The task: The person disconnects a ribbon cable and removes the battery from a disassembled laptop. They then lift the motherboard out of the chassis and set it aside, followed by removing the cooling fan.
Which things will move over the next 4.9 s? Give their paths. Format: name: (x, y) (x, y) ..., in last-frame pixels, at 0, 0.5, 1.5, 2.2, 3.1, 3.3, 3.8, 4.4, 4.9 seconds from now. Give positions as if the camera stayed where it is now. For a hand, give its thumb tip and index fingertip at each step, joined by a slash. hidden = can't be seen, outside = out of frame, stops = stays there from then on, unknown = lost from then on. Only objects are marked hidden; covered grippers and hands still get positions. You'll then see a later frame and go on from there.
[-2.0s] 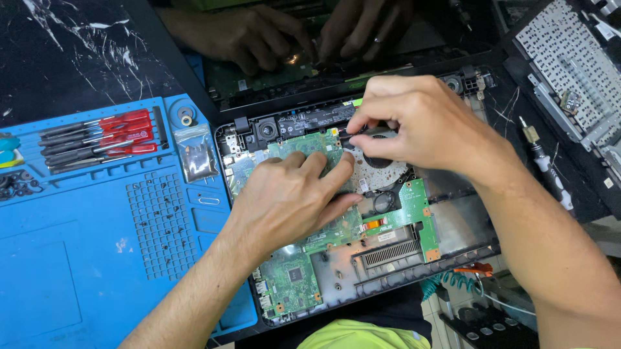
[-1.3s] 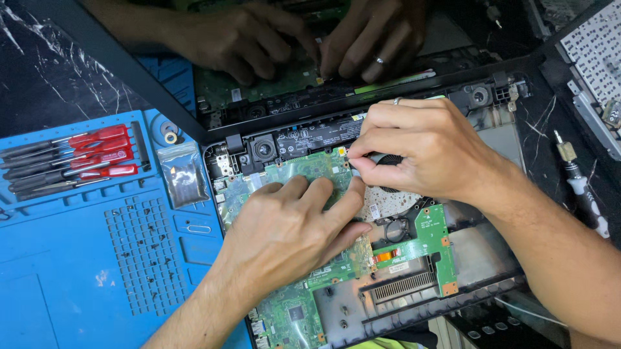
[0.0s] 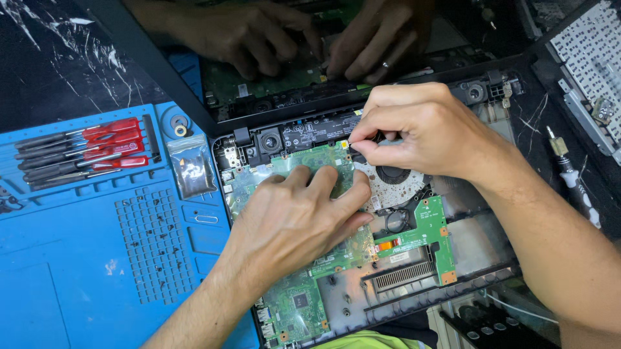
left hand: (369, 214)/(356, 180) (368, 215)/(356, 181) (385, 234)/(360, 187) (381, 224)/(356, 196) (274, 204)/(283, 201) (236, 181)/(224, 181) (240, 186)/(232, 166) (274, 216)/(236, 165) (264, 211)/(223, 166)
right hand: (357, 136)/(358, 142) (359, 134)/(359, 144) (360, 154)/(362, 141) (367, 147)/(374, 153) (299, 155)/(295, 152) (280, 153)/(270, 145) (282, 158)/(275, 152) (294, 160)/(279, 146) (268, 176)/(267, 150)

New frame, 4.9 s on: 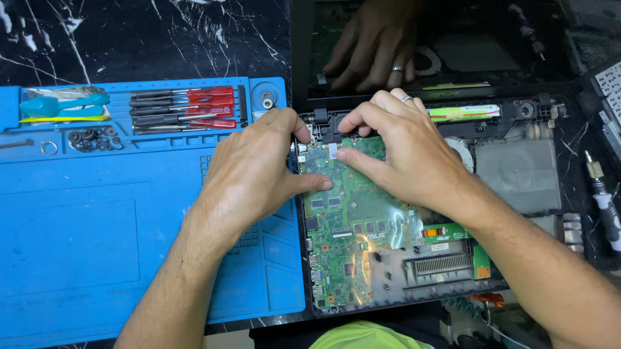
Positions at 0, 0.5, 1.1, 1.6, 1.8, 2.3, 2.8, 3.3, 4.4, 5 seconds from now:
display ribbon cable with white tab: (333, 149) (333, 149) (331, 151) (332, 151) (332, 150) (331, 151) (330, 147) (327, 141) (324, 137) (338, 129)
left hand: (328, 188)/(299, 143) (330, 188)/(303, 143) (334, 193)/(306, 148) (328, 196)/(304, 146) (326, 200)/(305, 145) (326, 203)/(305, 146) (325, 198)/(305, 146) (323, 195)/(305, 147) (325, 194)/(304, 141) (318, 170)/(306, 145)
right hand: (338, 157)/(342, 133) (354, 144)/(346, 140) (345, 151)/(339, 164) (346, 159)/(340, 163) (342, 174)/(339, 161) (336, 157)/(336, 140) (339, 131)/(342, 140) (330, 146)/(323, 133) (329, 133)/(334, 132) (374, 122)/(373, 114)

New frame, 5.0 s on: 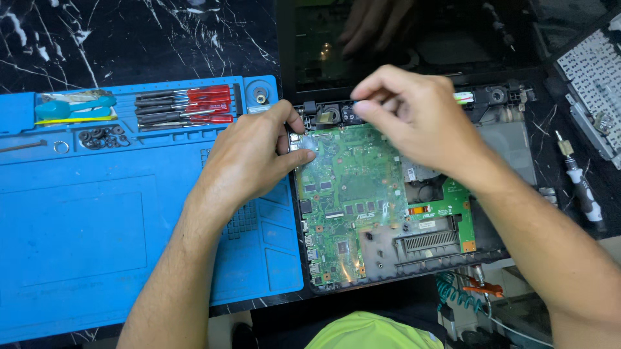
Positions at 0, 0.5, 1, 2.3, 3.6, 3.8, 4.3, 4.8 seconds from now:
left hand: (310, 158)/(298, 135) (307, 158)/(294, 134) (346, 184)/(318, 166) (403, 219)/(398, 215) (402, 220)/(359, 216) (343, 141)/(325, 156) (334, 109)/(334, 105) (337, 120)/(338, 112)
right hand: (358, 109)/(357, 102) (413, 227)/(416, 200) (409, 222)/(417, 204) (416, 233)/(416, 199) (397, 185)/(413, 205) (397, 185)/(414, 204) (396, 175)/(402, 176) (390, 157)/(394, 148)

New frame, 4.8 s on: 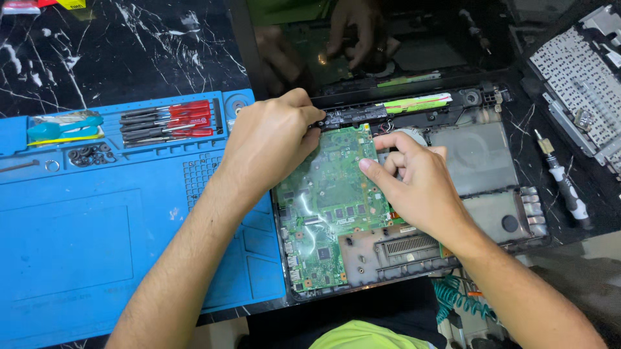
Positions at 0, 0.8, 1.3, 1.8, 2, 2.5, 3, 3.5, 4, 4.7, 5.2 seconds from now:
black and lime-green laptop battery: (384, 110) (384, 111) (389, 113) (394, 104) (395, 104) (392, 97) (394, 102) (395, 94) (413, 90) (410, 86) (406, 84)
left hand: (311, 131)/(312, 123) (391, 96)/(398, 116) (387, 100)/(392, 104) (378, 122)/(398, 91) (373, 101)/(393, 97) (374, 97)/(392, 90) (365, 97)/(382, 98) (368, 106)/(393, 75) (374, 95)/(404, 76) (367, 98)/(399, 72) (386, 104)/(394, 73)
right hand: (364, 165)/(369, 155) (366, 166)/(377, 161) (367, 166)/(376, 159) (365, 167)/(374, 154) (367, 166)/(377, 152) (368, 165)/(376, 151) (371, 164)/(379, 147) (359, 154)/(374, 141) (348, 148)/(345, 135) stops

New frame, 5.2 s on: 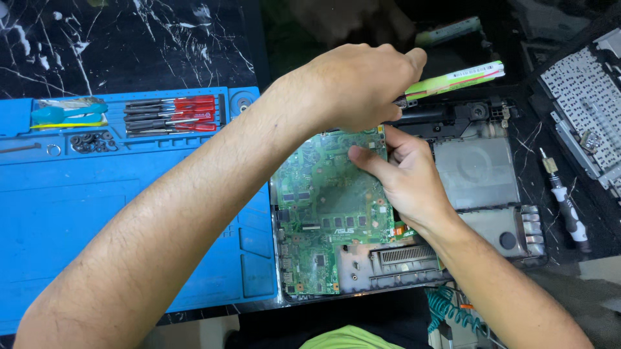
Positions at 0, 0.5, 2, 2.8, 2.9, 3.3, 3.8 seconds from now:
black and lime-green laptop battery: (411, 92) (416, 99) (399, 91) (390, 110) (382, 128) (482, 184) outside
left hand: (389, 111)/(400, 81) (400, 116)/(395, 113) (361, 102)/(350, 118) (328, 126)/(328, 136) (325, 138)/(326, 148) (453, 158)/(448, 168) (430, 134)/(436, 131)
right hand: (350, 150)/(350, 139) (358, 156)/(352, 146) (366, 164)/(367, 159) (409, 146)/(431, 91) (463, 153)/(505, 65) (504, 203)/(502, 177) outside

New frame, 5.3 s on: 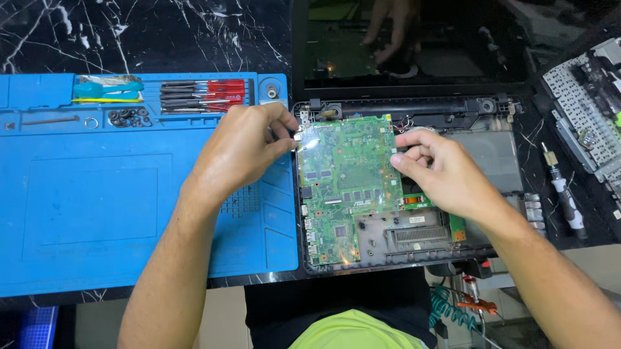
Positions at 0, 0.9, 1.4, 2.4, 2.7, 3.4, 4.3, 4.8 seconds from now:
green ASUS motherboard: (346, 181) (356, 174) (354, 174) (370, 171) (383, 172) (374, 179) (369, 180) (367, 184)
left hand: (286, 145)/(294, 130) (331, 160)/(312, 162) (330, 167)/(326, 145) (345, 164)/(350, 146) (361, 167)/(372, 142) (348, 165)/(355, 152) (349, 165)/(330, 119) (429, 300)/(425, 246)
right hand: (401, 162)/(394, 146) (410, 152)/(406, 149) (448, 150)/(446, 145) (450, 242)/(449, 230) (443, 241)/(440, 239) (432, 217)/(440, 240) (420, 202)/(429, 215) (420, 205)/(423, 219)

